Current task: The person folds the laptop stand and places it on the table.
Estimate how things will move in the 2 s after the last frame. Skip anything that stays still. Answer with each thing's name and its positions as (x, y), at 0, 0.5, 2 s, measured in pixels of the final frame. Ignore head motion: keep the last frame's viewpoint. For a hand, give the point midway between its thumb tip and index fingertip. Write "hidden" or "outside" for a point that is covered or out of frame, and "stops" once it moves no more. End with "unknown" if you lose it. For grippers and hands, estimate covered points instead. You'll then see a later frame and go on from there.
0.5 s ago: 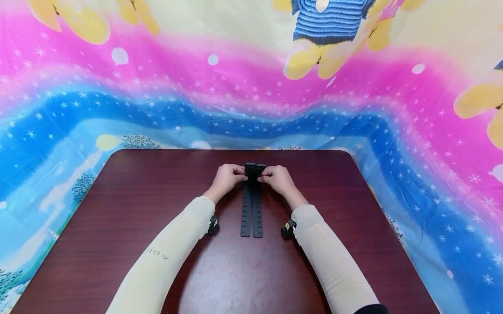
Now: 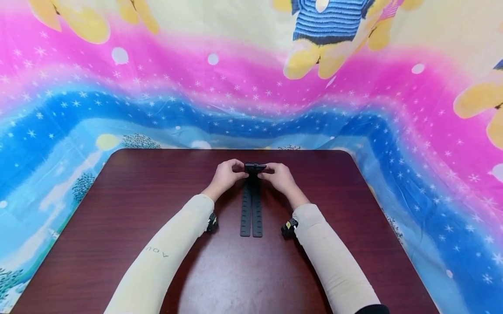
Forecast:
left hand: (249, 172) (250, 172) (250, 184)
right hand: (261, 174) (262, 176) (259, 184)

